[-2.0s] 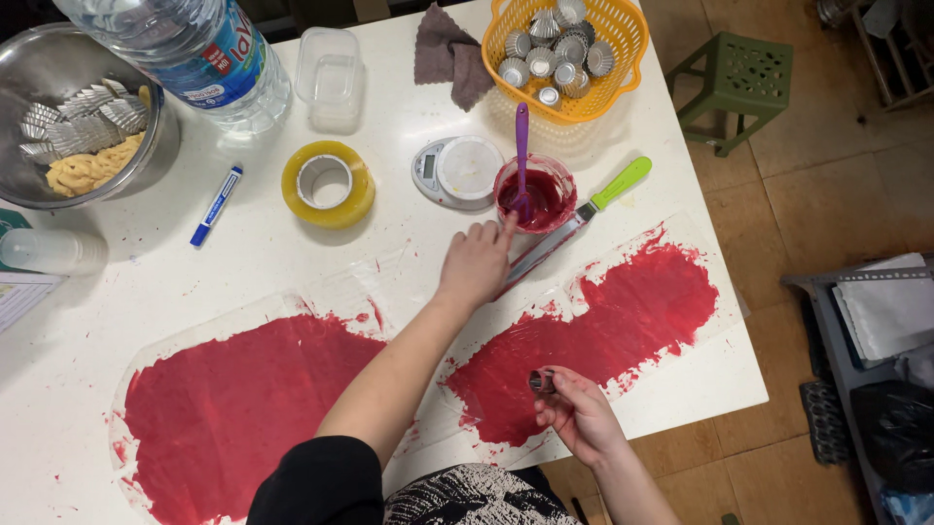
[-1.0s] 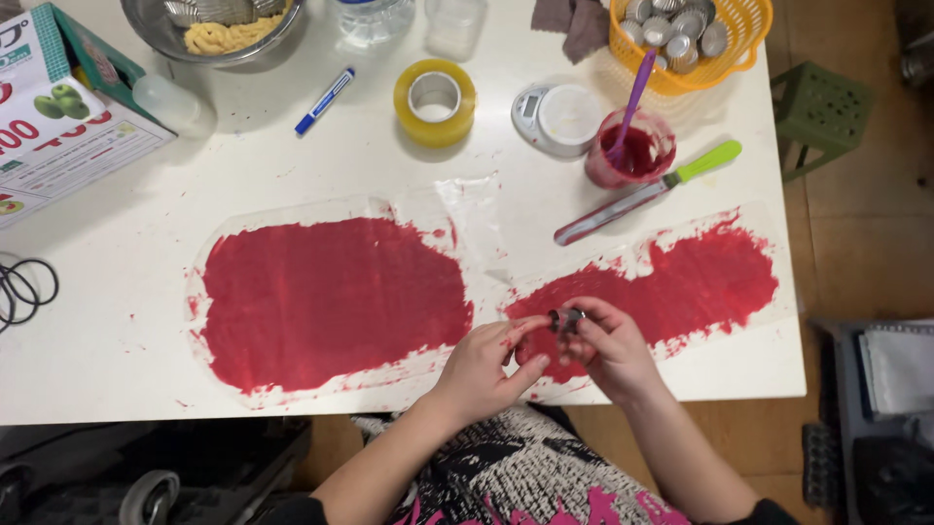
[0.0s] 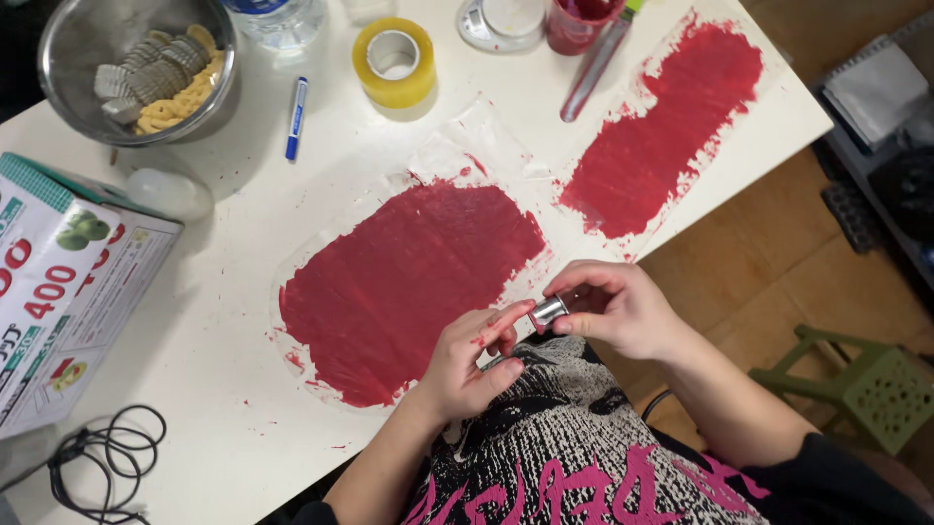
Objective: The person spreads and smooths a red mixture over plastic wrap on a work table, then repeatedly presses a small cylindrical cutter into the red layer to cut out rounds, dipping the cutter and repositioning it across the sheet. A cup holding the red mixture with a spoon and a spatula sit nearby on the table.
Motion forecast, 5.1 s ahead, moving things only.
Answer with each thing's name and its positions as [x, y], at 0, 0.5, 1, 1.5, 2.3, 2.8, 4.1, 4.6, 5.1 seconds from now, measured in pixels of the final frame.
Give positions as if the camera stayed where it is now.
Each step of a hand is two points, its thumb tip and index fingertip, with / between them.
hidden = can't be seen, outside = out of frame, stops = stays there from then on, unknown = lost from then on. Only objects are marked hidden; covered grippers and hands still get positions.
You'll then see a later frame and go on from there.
small cylindrical metal cutter: [549, 311] [527, 312] [516, 293] [556, 270] [682, 236] [694, 212] [510, 284] [511, 291] [512, 295]
left hand: [521, 363]/[530, 301] [504, 376]/[515, 322] [486, 355]/[498, 311] [465, 322]/[496, 283] [560, 61]/[554, 22] [531, 52]/[530, 53] [482, 327]/[489, 286] [486, 330]/[490, 298] [479, 333]/[492, 303]
right hand: [562, 325]/[552, 296] [540, 319]/[529, 298] [531, 284]/[521, 279] [577, 243]/[565, 278] [700, 221]/[680, 240] [710, 198]/[691, 216] [523, 271]/[503, 271] [528, 279]/[509, 275] [530, 285]/[513, 277]

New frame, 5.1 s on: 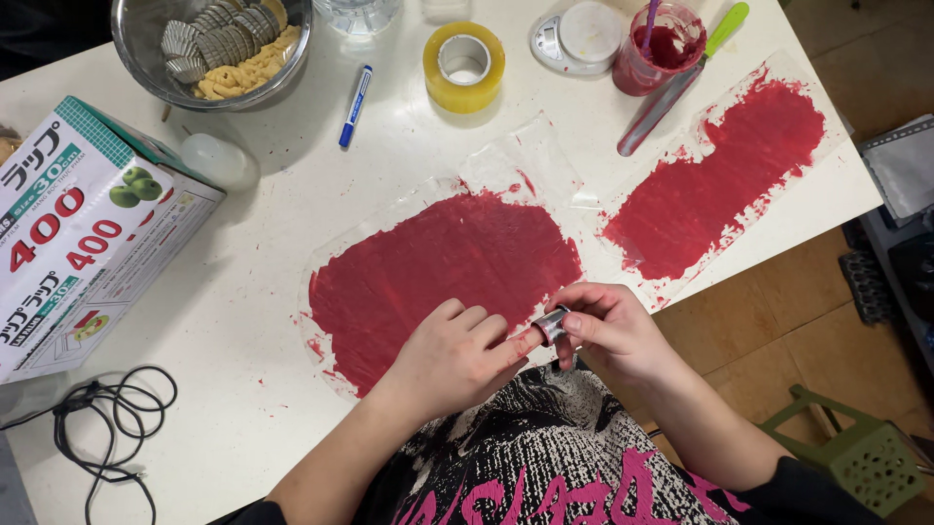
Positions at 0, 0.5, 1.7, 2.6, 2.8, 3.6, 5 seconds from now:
small cylindrical metal cutter: [552, 325] [560, 316] [560, 317] [572, 348] [601, 352] [753, 269] [607, 250]
left hand: [518, 360]/[539, 335] [531, 377]/[537, 337] [538, 374]/[552, 334] [506, 329]/[565, 355] [538, 321]/[568, 353] [631, 128]/[628, 74] [459, 323]/[450, 331]
right hand: [573, 318]/[555, 306] [581, 308]/[563, 300] [575, 331]/[566, 303] [597, 359]/[587, 347] [636, 371]/[616, 358] [753, 282]/[764, 261] [618, 252]/[607, 235]

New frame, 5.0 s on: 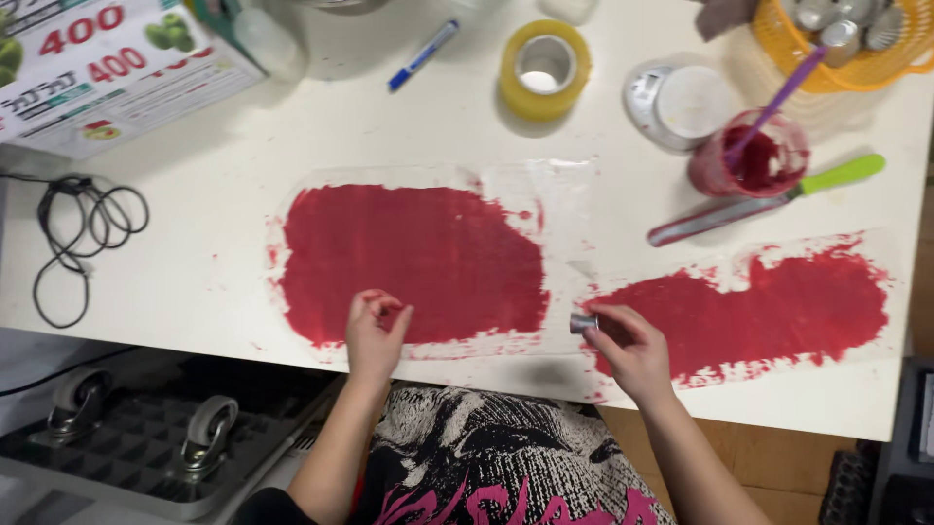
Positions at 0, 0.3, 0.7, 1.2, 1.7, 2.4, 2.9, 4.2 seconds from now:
small cylindrical metal cutter: [584, 322] [515, 270] [504, 244] [503, 249] [506, 250] [497, 248] [520, 255] [519, 254]
left hand: [412, 308]/[400, 309] [277, 274]/[272, 281] [209, 250]/[186, 240] [227, 273]/[200, 263] [223, 271]/[203, 263] [214, 269]/[186, 260] [207, 273]/[181, 265] [211, 267]/[183, 258]
right hand: [592, 331]/[593, 309] [516, 282]/[523, 260] [493, 254]/[503, 236] [497, 260]/[506, 241] [502, 258]/[513, 251] [490, 256]/[500, 249] [511, 265]/[521, 259] [512, 259]/[522, 254]

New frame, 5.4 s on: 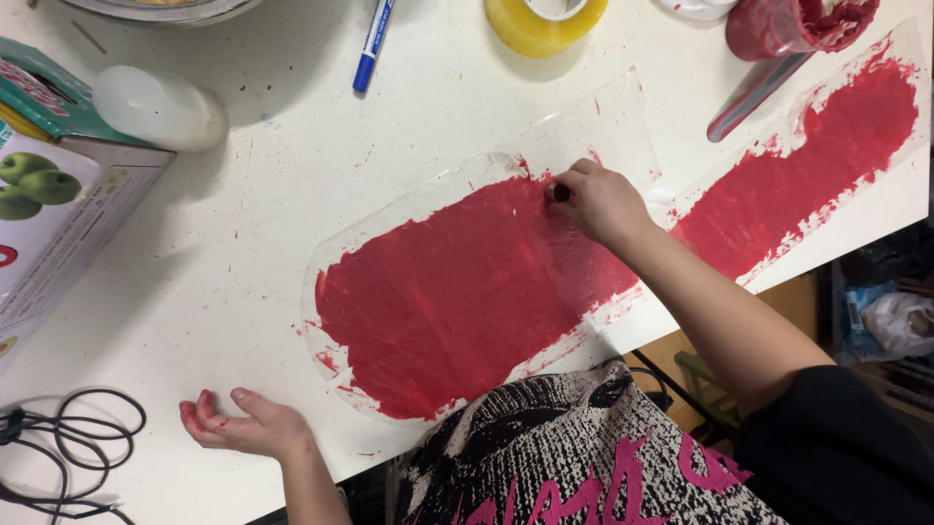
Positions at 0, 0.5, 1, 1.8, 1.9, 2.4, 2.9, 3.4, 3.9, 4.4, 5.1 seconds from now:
small cylindrical metal cutter: [559, 193] [557, 193] [551, 187] [569, 202] [567, 203] [561, 198] [557, 186] [584, 196] [637, 318] [714, 340] [752, 301]
left hand: [234, 392]/[206, 397] [234, 393]/[210, 397] [231, 387]/[201, 391] [233, 389]/[204, 392] [234, 389]/[207, 391] [231, 388]/[203, 387] [228, 372]/[207, 376] [243, 391]/[200, 398] [599, 378]/[592, 343] [723, 401]/[724, 350] [762, 400]/[764, 354]
right hand: [556, 209]/[559, 190] [552, 209]/[555, 200] [562, 194]/[559, 192] [563, 218]/[572, 209] [564, 216]/[570, 207] [564, 212]/[570, 202] [557, 200]/[558, 196] [575, 212]/[588, 196] [656, 331]/[636, 297] [729, 356]/[720, 323] [789, 289]/[746, 296]

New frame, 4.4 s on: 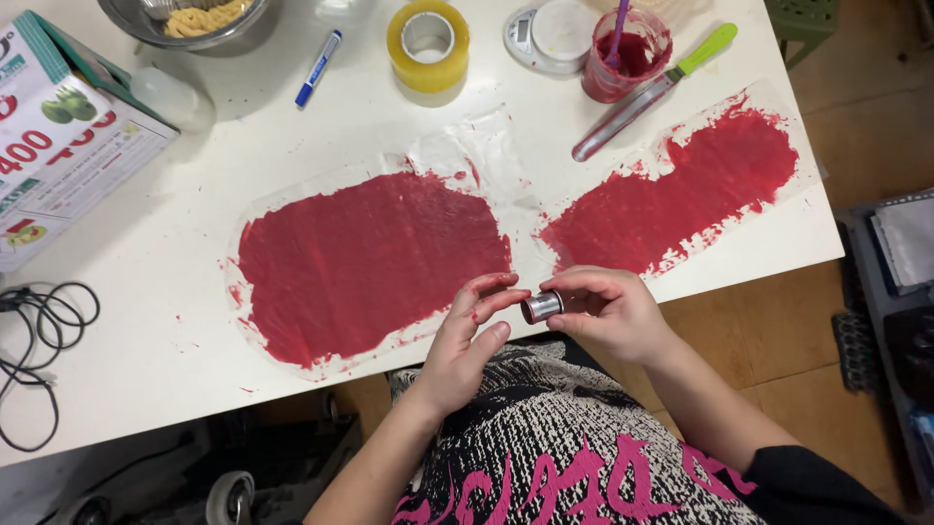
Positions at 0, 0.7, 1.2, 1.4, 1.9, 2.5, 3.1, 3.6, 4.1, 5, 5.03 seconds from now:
small cylindrical metal cutter: [543, 306] [580, 275] [552, 276] [551, 288] [545, 323] [492, 410] [562, 352] [660, 283] [668, 251] [683, 231] [683, 232]
left hand: [505, 331]/[525, 296] [536, 330]/[536, 285] [541, 321]/[544, 279] [540, 329]/[537, 284] [513, 386]/[531, 342] [426, 365]/[484, 403] [455, 328]/[513, 333] [622, 278]/[630, 251] [691, 249]/[686, 219] [709, 254]/[693, 217] [711, 254]/[695, 217]
right hand: [558, 324]/[547, 290] [607, 263]/[579, 273] [576, 265]/[553, 266] [570, 283]/[556, 278] [562, 337]/[557, 308] [503, 430]/[497, 401] [569, 371]/[570, 340] [683, 274]/[668, 274] [685, 224]/[668, 238] [690, 205]/[678, 227] [691, 206]/[678, 228]

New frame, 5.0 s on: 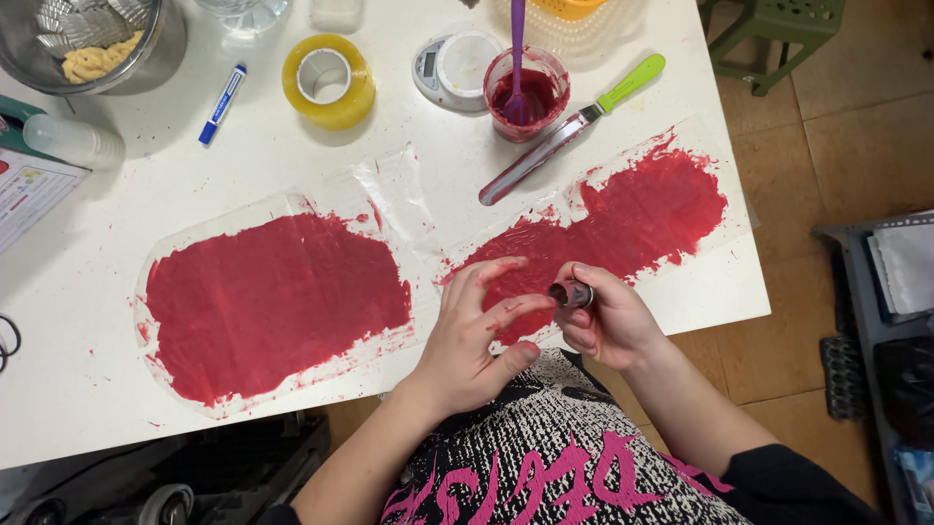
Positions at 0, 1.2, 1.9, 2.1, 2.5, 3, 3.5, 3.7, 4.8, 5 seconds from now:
small cylindrical metal cutter: [571, 295] [590, 287] [595, 269] [602, 274] [562, 284] [462, 291] [298, 305] [228, 302] [224, 289] [224, 290]
left hand: [540, 352]/[546, 300] [517, 200]/[506, 148] [507, 197]/[506, 153] [505, 217]/[505, 195] [436, 256]/[480, 250] [344, 341]/[345, 341] [145, 345]/[137, 339] [140, 315]/[123, 301] [173, 318]/[150, 301] [173, 318]/[150, 300]
right hand: [582, 267]/[565, 291] [605, 264]/[586, 277] [610, 250]/[591, 262] [617, 253]/[597, 266] [574, 259]/[559, 279] [471, 275]/[460, 284] [291, 308]/[301, 284] [218, 308]/[226, 287] [220, 299]/[219, 278] [220, 297]/[219, 276]

